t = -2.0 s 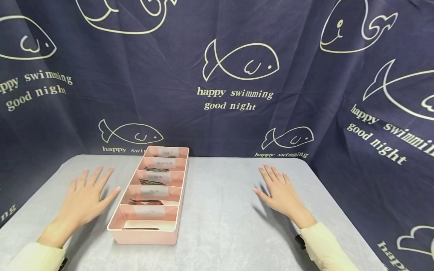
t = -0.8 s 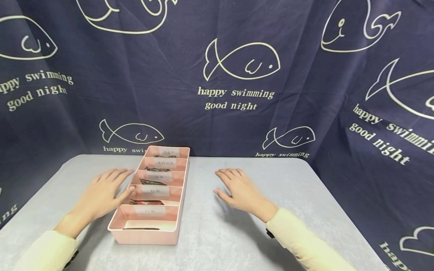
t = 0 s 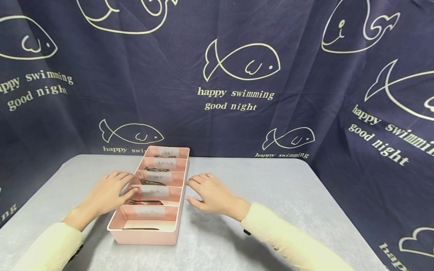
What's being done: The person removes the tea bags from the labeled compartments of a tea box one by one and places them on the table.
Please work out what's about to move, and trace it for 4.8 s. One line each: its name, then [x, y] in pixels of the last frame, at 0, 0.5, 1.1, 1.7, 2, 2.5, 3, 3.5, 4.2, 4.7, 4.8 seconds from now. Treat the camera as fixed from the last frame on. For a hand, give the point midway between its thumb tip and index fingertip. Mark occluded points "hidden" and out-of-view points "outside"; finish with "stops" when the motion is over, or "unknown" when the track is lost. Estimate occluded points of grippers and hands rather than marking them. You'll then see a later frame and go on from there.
white and black tea bag: [141, 228] [141, 228] [141, 228] [141, 228] [139, 228] [142, 226] [143, 222] [147, 213] [174, 177] [203, 165] [206, 166]
right hand: [189, 191] [172, 205] [158, 219] [157, 227] [157, 227] [158, 224] [158, 218] [161, 206] [191, 171] [218, 161] [221, 161]

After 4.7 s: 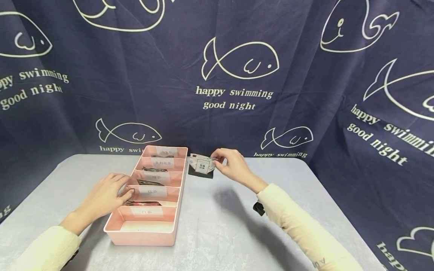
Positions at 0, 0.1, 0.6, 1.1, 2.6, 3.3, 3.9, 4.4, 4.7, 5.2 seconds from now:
white and black tea bag: [201, 166] [205, 166] [210, 168] stops
right hand: [217, 161] [219, 161] [223, 163] [222, 164] [218, 160] [204, 166] [183, 181] [168, 194] [162, 200] [161, 205]

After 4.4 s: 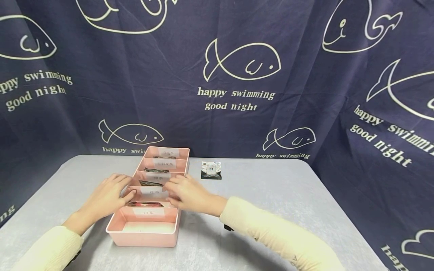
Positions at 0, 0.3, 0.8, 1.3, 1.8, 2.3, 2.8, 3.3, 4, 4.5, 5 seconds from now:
red and black tea bag: hidden hidden hidden [145, 203] [144, 204] [144, 203] [146, 203] [146, 202] [154, 195] [169, 185] [195, 171]
right hand: [169, 195] [164, 201] [163, 206] [162, 206] [162, 205] [159, 204] [159, 202] [160, 201] [168, 186] [184, 170] [209, 159]

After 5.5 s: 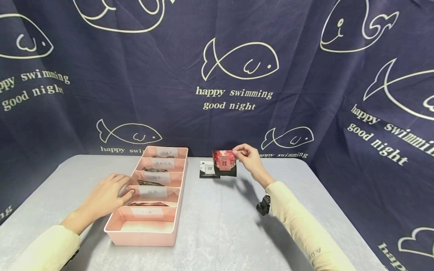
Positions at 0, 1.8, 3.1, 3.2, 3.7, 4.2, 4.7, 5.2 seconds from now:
red and black tea bag: [224, 163] [233, 171] stops
right hand: [237, 151] [244, 162] [196, 180] [192, 182] [173, 199] [164, 206] [163, 204] [165, 199]

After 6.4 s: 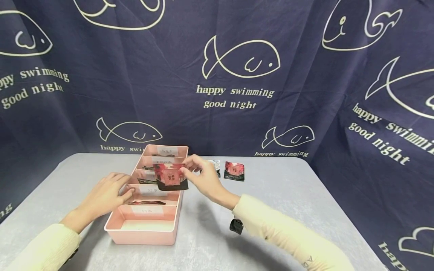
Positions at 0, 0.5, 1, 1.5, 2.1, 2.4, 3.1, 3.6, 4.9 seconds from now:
red and black tea bag: [171, 177] [201, 167] [226, 166] [248, 166] [259, 168] [260, 168] [259, 172] stops
right hand: [185, 168] [213, 158] [239, 158] [261, 158] [271, 160] [272, 161] [272, 165] [270, 163] [224, 170]

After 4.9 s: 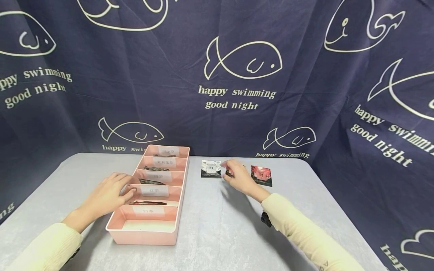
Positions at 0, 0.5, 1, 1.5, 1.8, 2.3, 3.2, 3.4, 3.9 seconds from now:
right hand: [225, 171] [205, 183] [188, 190] [171, 200] [166, 204] [162, 207] [161, 205] [162, 202] [163, 193]

